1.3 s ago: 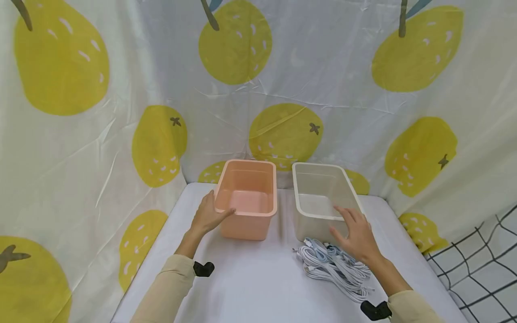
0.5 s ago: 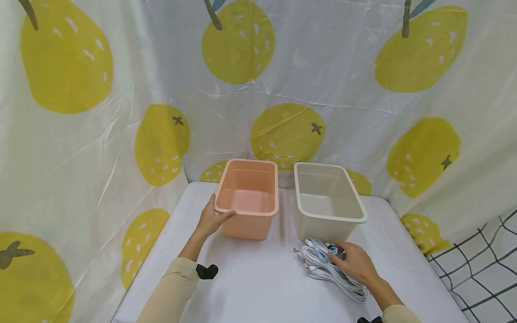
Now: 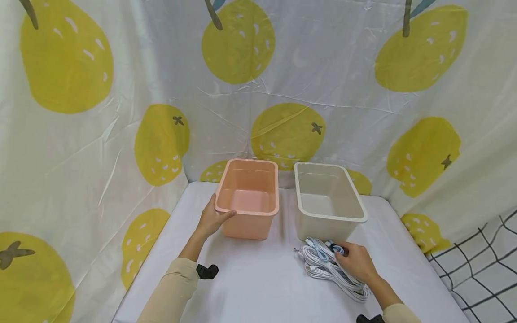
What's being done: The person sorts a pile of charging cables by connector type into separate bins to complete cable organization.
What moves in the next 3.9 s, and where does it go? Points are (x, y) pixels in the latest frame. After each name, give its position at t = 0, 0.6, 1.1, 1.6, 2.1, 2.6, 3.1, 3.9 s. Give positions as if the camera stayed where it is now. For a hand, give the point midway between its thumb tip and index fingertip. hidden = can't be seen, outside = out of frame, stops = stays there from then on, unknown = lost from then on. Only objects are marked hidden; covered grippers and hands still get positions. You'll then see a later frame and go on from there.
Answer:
small light blue cable with black strap: (336, 249) (333, 244) (320, 222) (303, 201) (285, 185) (268, 172) (249, 205) (249, 205)
right hand: (342, 252) (343, 249) (330, 227) (313, 206) (296, 189) (278, 173) (278, 173) (284, 176)

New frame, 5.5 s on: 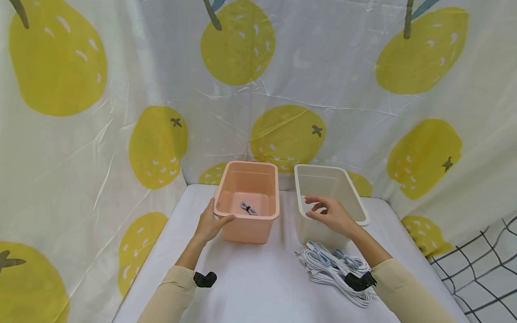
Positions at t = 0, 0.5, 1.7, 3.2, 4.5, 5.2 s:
small light blue bundled cable: (347, 259) (347, 259) (347, 259) (347, 252) (319, 213) (299, 189)
right hand: (311, 207) (319, 224) (351, 252) (354, 257) (329, 217) (306, 193)

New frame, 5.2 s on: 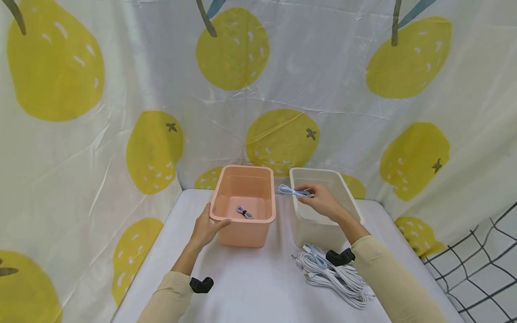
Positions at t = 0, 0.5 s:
small light blue bundled cable: (295, 191) (279, 184)
right hand: (302, 195) (287, 187)

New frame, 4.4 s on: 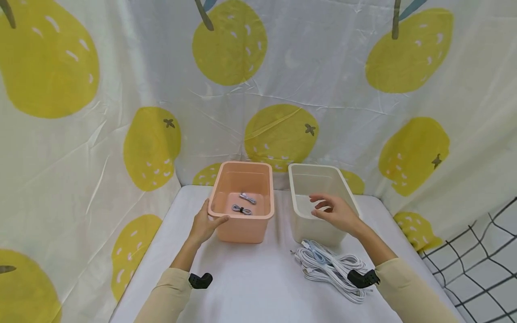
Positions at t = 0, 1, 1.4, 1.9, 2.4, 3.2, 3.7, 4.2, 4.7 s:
small light blue bundled cable: (316, 253) (316, 253) (316, 253) (315, 251) (312, 249) (315, 246) (317, 239) (311, 218) (304, 196)
right hand: (316, 205) (320, 237) (320, 245) (319, 252) (319, 253) (323, 249) (324, 242) (317, 221) (309, 199)

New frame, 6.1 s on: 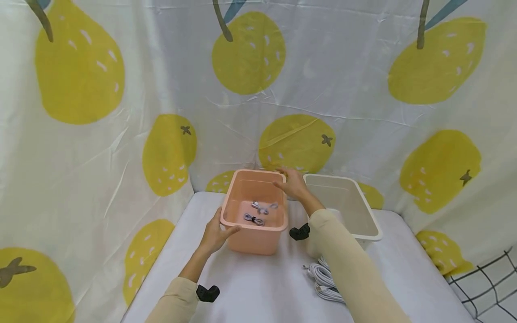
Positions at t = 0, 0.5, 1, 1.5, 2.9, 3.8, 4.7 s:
left hand: (236, 216) (237, 216) (237, 216) (237, 216) (243, 212) (278, 203) (310, 211)
right hand: (280, 176) (280, 183) (281, 184) (291, 193) (324, 213) (343, 220) (360, 242)

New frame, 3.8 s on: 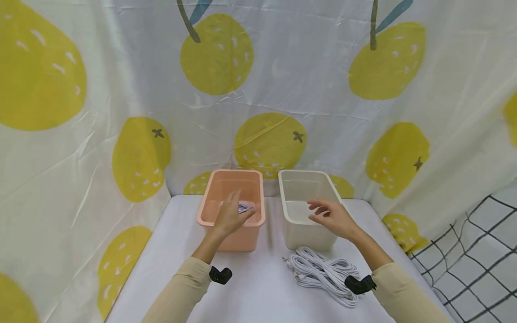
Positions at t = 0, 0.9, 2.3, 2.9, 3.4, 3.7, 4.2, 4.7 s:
long white bundled cable: (317, 260) (317, 260) (319, 262) (319, 261) (320, 261) (322, 259) (327, 246) (334, 223)
left hand: (254, 199) (284, 205) (300, 214) (300, 213) (300, 215) stops
right hand: (314, 211) (330, 230) (329, 271) (331, 269) (333, 269) (334, 266) (341, 253) (348, 231)

